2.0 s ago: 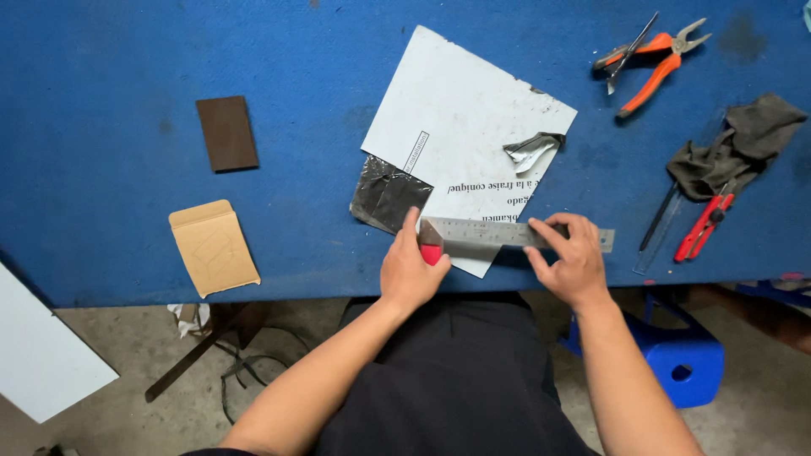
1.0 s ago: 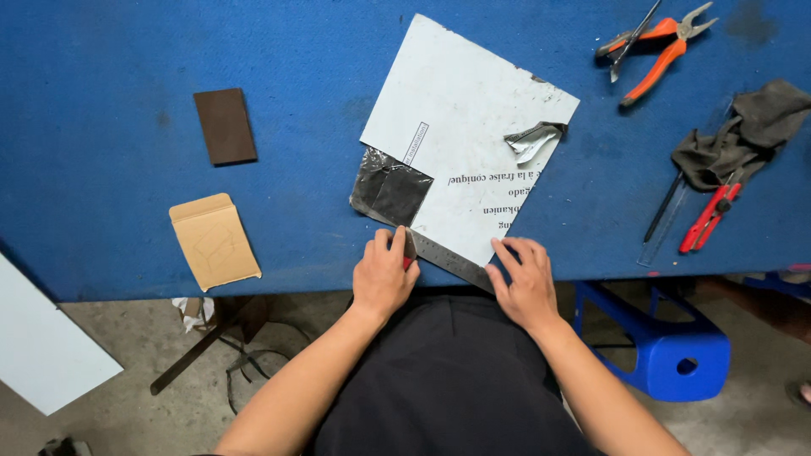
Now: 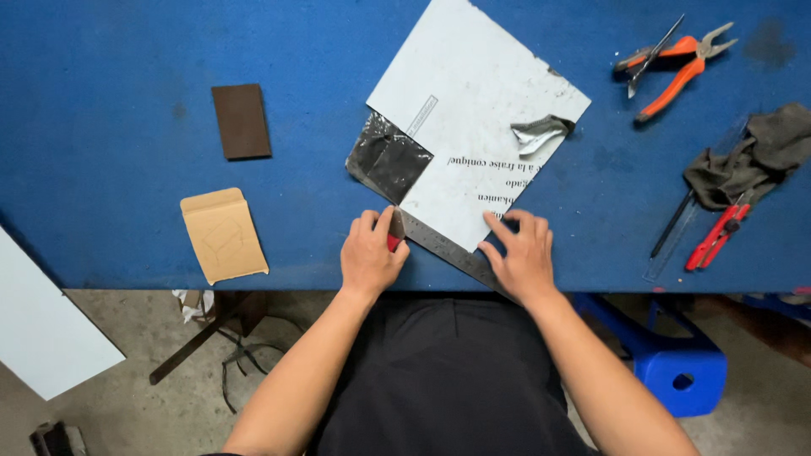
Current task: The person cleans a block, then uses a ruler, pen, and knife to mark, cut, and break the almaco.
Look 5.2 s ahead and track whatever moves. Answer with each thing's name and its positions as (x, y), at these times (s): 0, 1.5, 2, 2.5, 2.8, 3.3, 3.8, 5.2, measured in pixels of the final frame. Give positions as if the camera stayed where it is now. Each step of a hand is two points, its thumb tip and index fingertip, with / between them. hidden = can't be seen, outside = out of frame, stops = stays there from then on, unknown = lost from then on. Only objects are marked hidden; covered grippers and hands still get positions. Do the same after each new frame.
steel try square with red handle: (456, 256) (454, 260) (457, 262) (458, 266) (458, 266) (443, 258) (451, 262) (426, 243)
black pen: (672, 224) (672, 224) (672, 224) (591, 228) (545, 230) (471, 233) (474, 213) (456, 247)
left hand: (400, 246)/(392, 211) (407, 245)/(393, 212) (408, 246)/(400, 215) (420, 243)/(397, 216) stops
right hand: (484, 246)/(486, 222) (471, 283)/(471, 265) (481, 279)/(482, 263) (680, 216)/(690, 208) (625, 216)/(616, 202) (452, 224)/(445, 217) (475, 212)/(458, 233) (437, 233)/(437, 232)

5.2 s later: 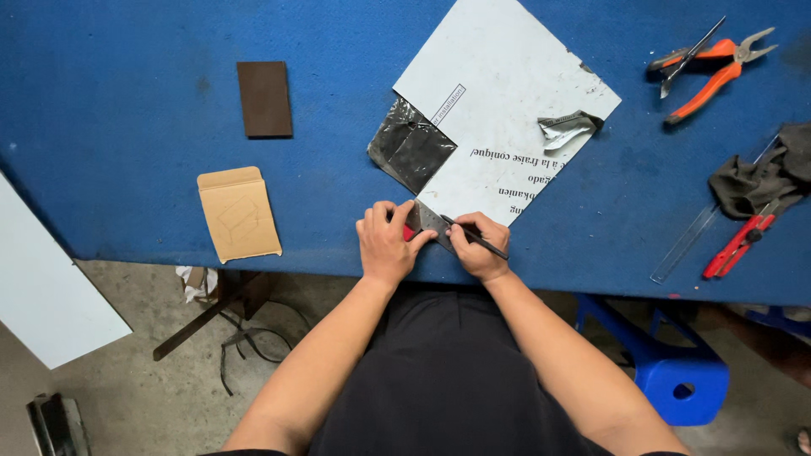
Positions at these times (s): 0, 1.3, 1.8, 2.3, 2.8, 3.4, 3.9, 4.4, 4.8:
steel try square with red handle: (444, 233) (445, 238) (442, 233) (442, 231) (467, 254) (485, 267) (489, 268) (492, 270) (473, 257)
black pen: (475, 238) (476, 238) (474, 240) (474, 240) (509, 265) (530, 305) (532, 306) (536, 312) (513, 255)
left hand: (437, 235)/(411, 206) (437, 235)/(412, 207) (439, 235)/(411, 207) (438, 235)/(411, 207) (437, 236)/(410, 207) (436, 254)/(427, 221) (445, 252)/(436, 224) stops
right hand: (455, 224)/(455, 223) (456, 223)/(456, 224) (454, 224)/(455, 226) (456, 223)/(455, 226) (491, 246)/(490, 240) (507, 298)/(516, 282) (512, 299)/(518, 285) (516, 297)/(519, 285) (482, 238)/(481, 237)

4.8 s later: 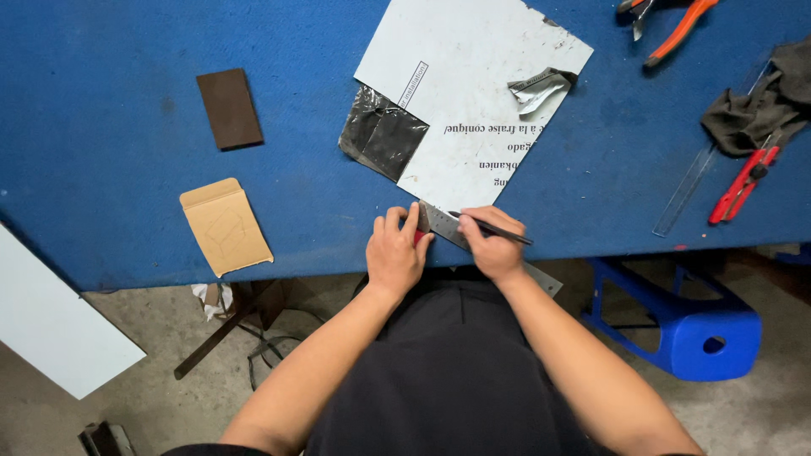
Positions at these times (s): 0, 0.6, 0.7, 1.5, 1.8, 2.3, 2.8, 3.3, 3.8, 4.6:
steel try square with red handle: (459, 237) (453, 234) (453, 234) (454, 235) (470, 244) (478, 246) (462, 243) (492, 257) (505, 263) (500, 261)
black pen: (492, 228) (484, 230) (484, 231) (485, 232) (510, 231) (512, 272) (494, 270) (527, 284) stops
left hand: (430, 238)/(415, 207) (429, 239)/(414, 207) (429, 239)/(414, 207) (429, 239)/(414, 208) (430, 239)/(415, 207) (429, 239)/(414, 209) (407, 231)/(392, 200) (440, 249)/(428, 216) (452, 253)/(440, 221) (452, 254)/(439, 221)
right hand: (462, 216)/(461, 215) (460, 217)/(462, 219) (460, 217)/(461, 219) (461, 215)/(460, 220) (489, 209)/(483, 206) (490, 266)/(494, 250) (475, 260)/(476, 249) (504, 276)/(506, 264) (515, 279)/(516, 266) (513, 279)/(513, 264)

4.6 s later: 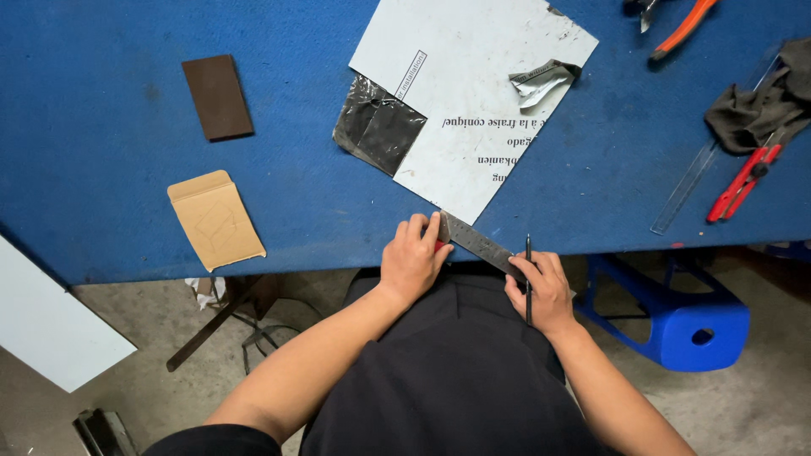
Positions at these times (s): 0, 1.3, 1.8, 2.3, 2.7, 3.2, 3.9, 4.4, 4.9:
steel try square with red handle: (498, 257) (475, 241) (475, 240) (494, 257) (495, 223) (498, 172) stops
black pen: (528, 280) (508, 244) (509, 245) (521, 263) (535, 241) (540, 191) stops
left hand: (449, 249)/(436, 216) (450, 248)/(436, 214) (451, 248)/(437, 214) (443, 248)/(431, 216) (439, 214)/(424, 182) (440, 159)/(423, 126) (431, 154)/(416, 122) (433, 156)/(417, 123) (440, 157)/(423, 125)
right hand: (510, 274)/(510, 260) (484, 227)/(484, 228) (485, 226)/(485, 227) (491, 266)/(502, 245) (505, 242)/(514, 223) (511, 192)/(519, 176) (505, 190)/(516, 178) (508, 190)/(518, 181) (513, 191)/(521, 184)

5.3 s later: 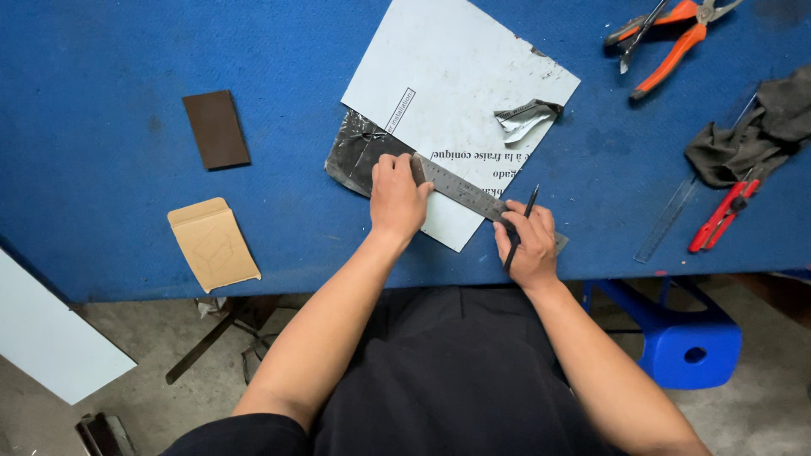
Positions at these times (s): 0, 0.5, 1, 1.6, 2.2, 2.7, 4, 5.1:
steel try square with red handle: (482, 203) (483, 202) (483, 204) (480, 202) (480, 202) (481, 202) (465, 195) (449, 186)
black pen: (522, 228) (522, 228) (521, 227) (519, 225) (520, 225) (520, 225) (495, 162) (484, 175)
left hand: (429, 187)/(408, 162) (429, 181)/(408, 160) (429, 182)/(407, 162) (429, 184)/(409, 167) (428, 183)/(408, 165) (423, 194)/(408, 165) (421, 193)/(407, 170) (407, 180)/(406, 172)
right hand: (497, 222)/(504, 217) (497, 221)/(504, 216) (496, 221)/(503, 214) (496, 220)/(500, 211) (496, 220)/(501, 213) (496, 220)/(502, 214) (460, 158)/(460, 148) (454, 165)/(456, 166)

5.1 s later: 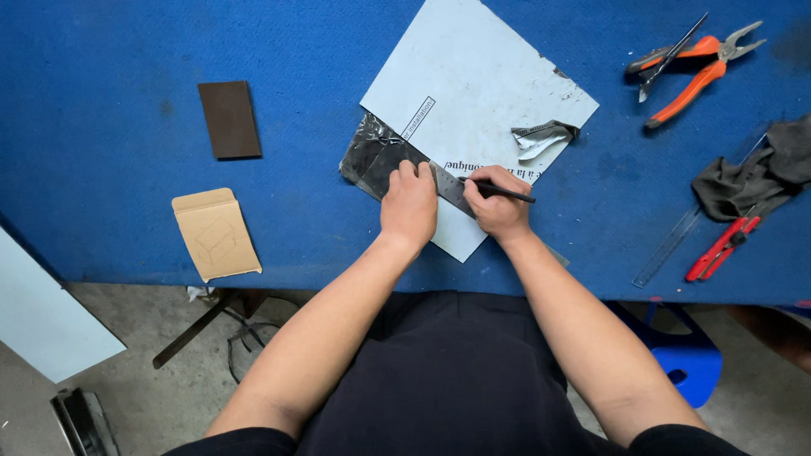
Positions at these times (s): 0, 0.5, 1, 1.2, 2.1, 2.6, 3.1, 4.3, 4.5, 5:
steel try square with red handle: (463, 198) (462, 197) (487, 213) (479, 209) (480, 210) (479, 210) (481, 210) (493, 218) stops
black pen: (498, 190) (498, 191) (533, 201) (520, 204) (526, 210) (522, 211) (523, 213) (550, 236) stops
left hand: (421, 187)/(420, 179) (421, 186)/(421, 180) (425, 191)/(422, 179) (429, 196)/(423, 177) (434, 203)/(423, 177) stops
right hand: (469, 177)/(470, 178) (466, 178)/(469, 179) (500, 187)/(500, 187) (491, 190)/(493, 191) (497, 196)/(499, 196) (496, 197)/(498, 197) (494, 197)/(496, 199) (522, 219)/(523, 216) stops

